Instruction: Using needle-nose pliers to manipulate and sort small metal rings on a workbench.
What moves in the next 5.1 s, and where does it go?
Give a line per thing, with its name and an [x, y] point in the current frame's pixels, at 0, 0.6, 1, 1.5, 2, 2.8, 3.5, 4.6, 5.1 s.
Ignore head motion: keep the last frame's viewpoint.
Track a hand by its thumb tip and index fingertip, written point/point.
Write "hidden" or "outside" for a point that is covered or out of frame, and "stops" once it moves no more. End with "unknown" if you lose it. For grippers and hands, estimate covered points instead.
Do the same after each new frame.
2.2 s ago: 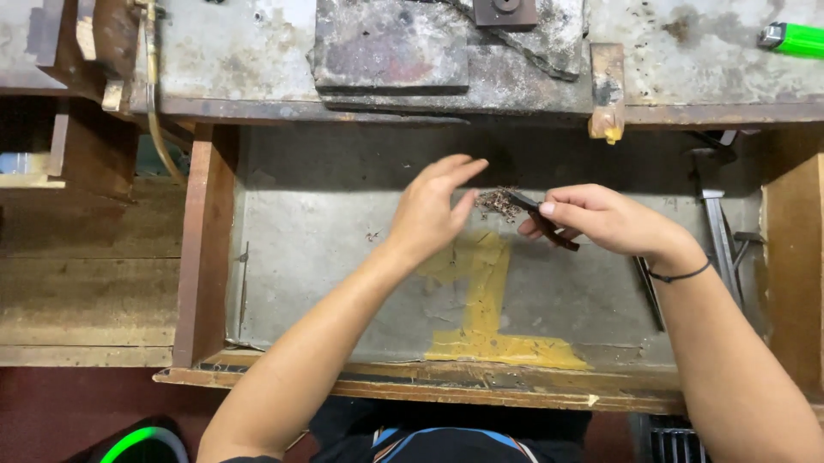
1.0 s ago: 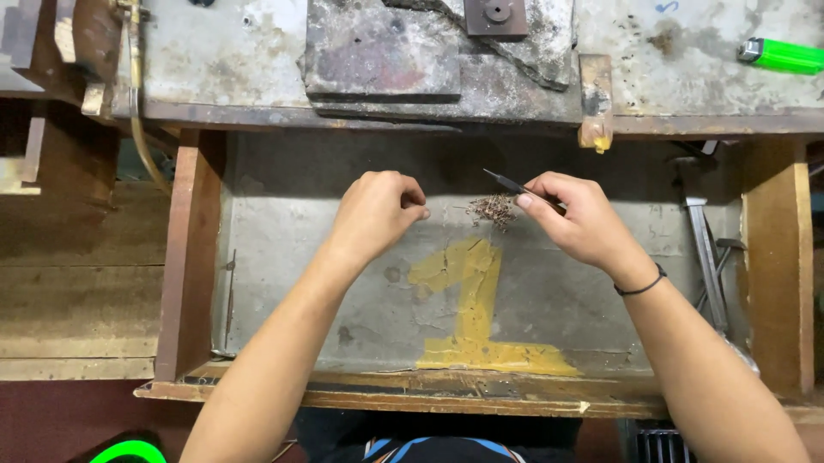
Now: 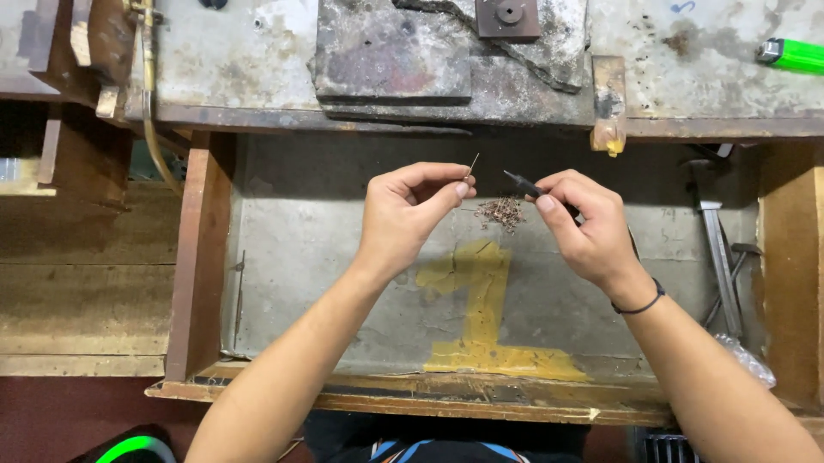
needle-nose pliers: [541, 194] [518, 215] [518, 218] [520, 213] [519, 215] [521, 211] [522, 204] stops
short thin metal wire: [472, 165] [494, 185] [496, 188] stops
left hand: [467, 187]/[469, 165] [481, 205]/[486, 186] [486, 206]/[490, 188] [480, 202]/[479, 187] [479, 204]/[478, 193] [475, 204]/[475, 194] [472, 202]/[472, 192] [473, 202]/[474, 194] [485, 203]/[486, 184]
right hand: [542, 191]/[546, 220] [524, 212]/[535, 245] [526, 216]/[546, 254] [519, 213]/[532, 238] [520, 210]/[535, 244] [514, 212]/[530, 233] [515, 202]/[531, 224] [525, 202]/[536, 226] [522, 205]/[534, 227]

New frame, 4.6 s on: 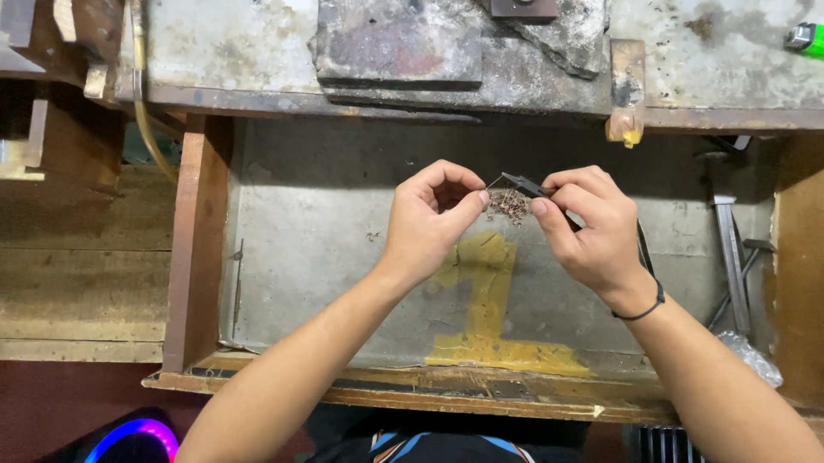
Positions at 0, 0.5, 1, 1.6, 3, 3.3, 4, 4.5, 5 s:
needle-nose pliers: [541, 195] [539, 198] [545, 198] [545, 198] [534, 203] [531, 204] [530, 204] [537, 205] [520, 221]
left hand: [483, 194]/[483, 186] [496, 196]/[497, 176] [500, 203]/[498, 179] [499, 202]/[497, 177] [487, 197]/[492, 176] [487, 199]/[494, 177] [504, 197]/[501, 174] [499, 196]/[496, 178] [499, 197]/[502, 181]
right hand: [537, 195]/[548, 220] [533, 198]/[545, 221] [538, 201]/[553, 219] [537, 200]/[551, 217] [527, 204]/[541, 222] [524, 205]/[540, 225] [527, 202]/[540, 237] [529, 204]/[543, 227] [538, 221]/[533, 256]

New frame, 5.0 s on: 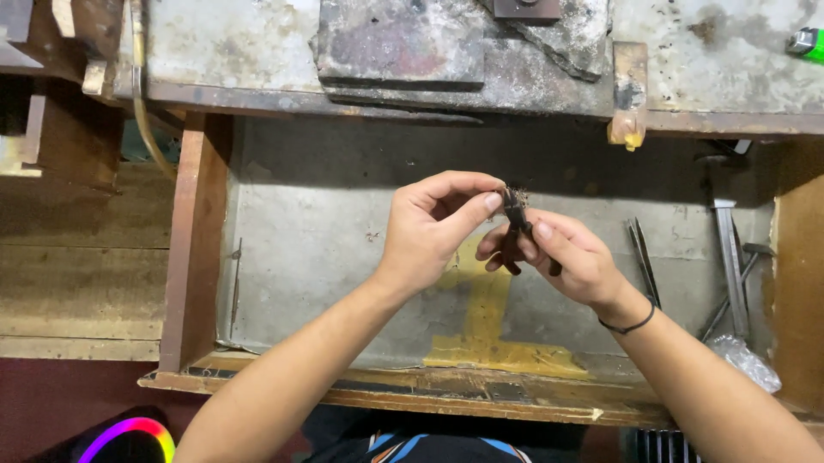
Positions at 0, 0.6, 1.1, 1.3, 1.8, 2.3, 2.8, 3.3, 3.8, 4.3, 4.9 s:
needle-nose pliers: [520, 224] [521, 223] [525, 216] [522, 217] [523, 216] [521, 215] [522, 221] [544, 256] [549, 264] [551, 276] [553, 285]
short thin metal wire: hidden hidden hidden hidden hidden hidden [508, 198] [528, 238] [529, 248] [529, 262] [530, 272]
left hand: [499, 200]/[503, 184] [499, 197]/[498, 180] [495, 202]/[496, 186] [497, 204]/[501, 189] [495, 200]/[498, 185] [497, 202]/[498, 188] [511, 211]/[512, 193] [521, 237]/[533, 221] [525, 255]/[539, 237] [526, 269]/[540, 251] [526, 278]/[540, 260]
right hand: [539, 224]/[533, 259] [537, 219]/[538, 259] [526, 217]/[524, 241] [528, 221]/[523, 244] [533, 218]/[535, 256] [526, 215]/[525, 245] [531, 224]/[533, 259] [550, 251]/[527, 284] [557, 259]/[533, 294] [559, 268]/[536, 304] [559, 273]/[574, 307]

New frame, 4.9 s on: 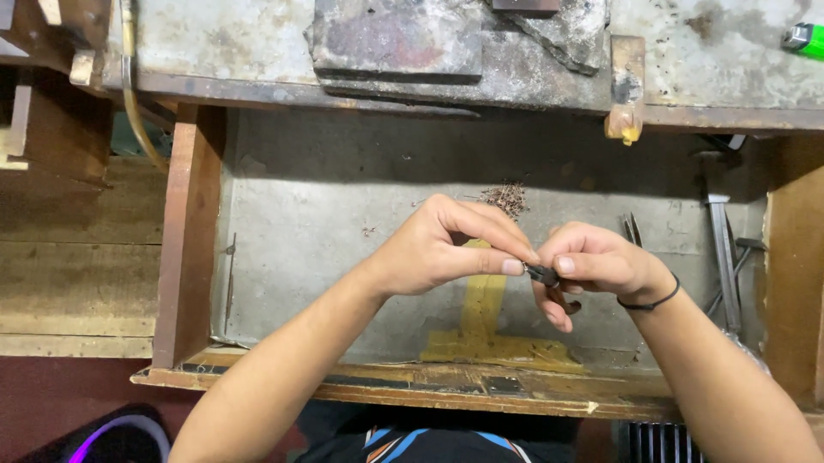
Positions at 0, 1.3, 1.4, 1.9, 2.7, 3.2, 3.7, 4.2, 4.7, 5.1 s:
needle-nose pliers: [550, 279] [520, 214] [519, 213] [515, 215] [565, 178] [559, 185] [544, 193] [543, 191] [519, 210] [523, 208]
left hand: [523, 272]/[537, 254] [498, 194]/[502, 186] [498, 194]/[502, 186] [494, 192]/[500, 182] [436, 190]/[446, 181] [408, 205]/[415, 204] [419, 179]/[431, 169] [414, 191]/[420, 187] [484, 194]/[487, 185] [491, 197]/[493, 181]
right hand: [556, 267]/[570, 302] [528, 215]/[527, 251] [528, 215]/[527, 254] [534, 215]/[530, 255] [581, 181]/[558, 221] [571, 185]/[560, 227] [554, 193]/[550, 231] [552, 192]/[549, 230] [521, 207]/[533, 237] [525, 206]/[537, 243]

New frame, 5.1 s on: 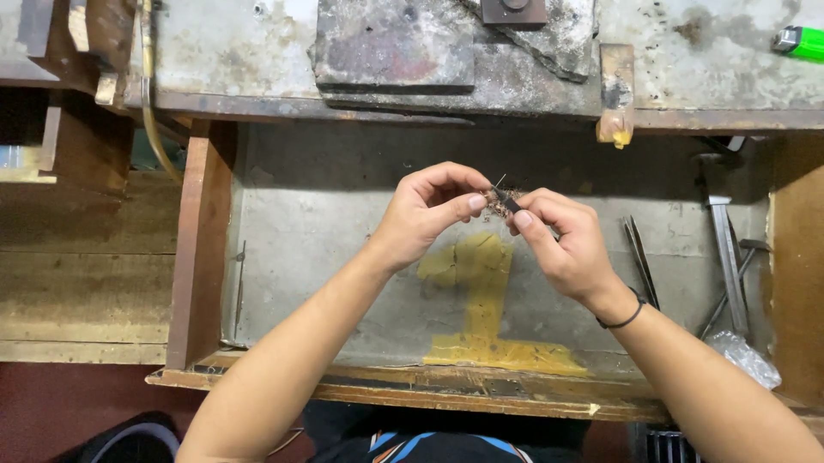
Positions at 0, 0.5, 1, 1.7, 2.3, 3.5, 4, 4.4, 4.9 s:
needle-nose pliers: [516, 210] [517, 207] [526, 205] [525, 202] [534, 197] [532, 203] [539, 199] [559, 184] [567, 183]
left hand: [484, 200]/[487, 185] [487, 197]/[486, 180] [488, 194]/[487, 184] [482, 194]/[481, 183] [480, 196]/[480, 187] [490, 199]/[491, 174] [497, 205]/[492, 175] [501, 220]/[503, 161] [503, 219]/[497, 200]
right hand: [518, 207]/[532, 244] [517, 204]/[531, 239] [516, 205]/[534, 227] [512, 205]/[535, 220] [524, 195]/[542, 221] [523, 200]/[539, 225] [527, 200]/[546, 218] [526, 199]/[525, 194] [525, 199]/[527, 196]

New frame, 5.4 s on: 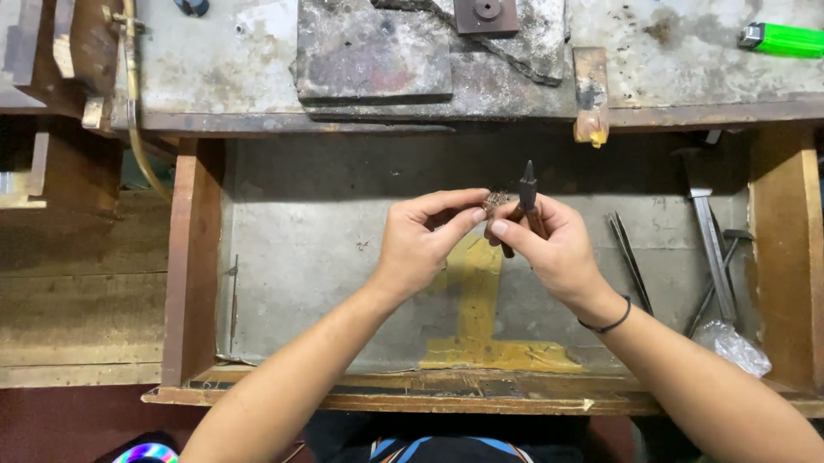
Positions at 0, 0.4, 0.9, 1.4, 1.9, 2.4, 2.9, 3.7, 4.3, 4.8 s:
needle-nose pliers: [528, 206] [528, 205] [525, 206] [523, 206] [524, 207] [523, 209] [523, 208] [508, 214] stops
right hand: [491, 223]/[494, 221] [488, 227]/[493, 219] [488, 225]/[489, 216] [487, 222]/[488, 214] [485, 225]/[487, 214] [487, 227]/[486, 218] [486, 226]/[487, 217] [509, 216]/[518, 246] [500, 213]/[521, 248] [510, 216]/[517, 246]

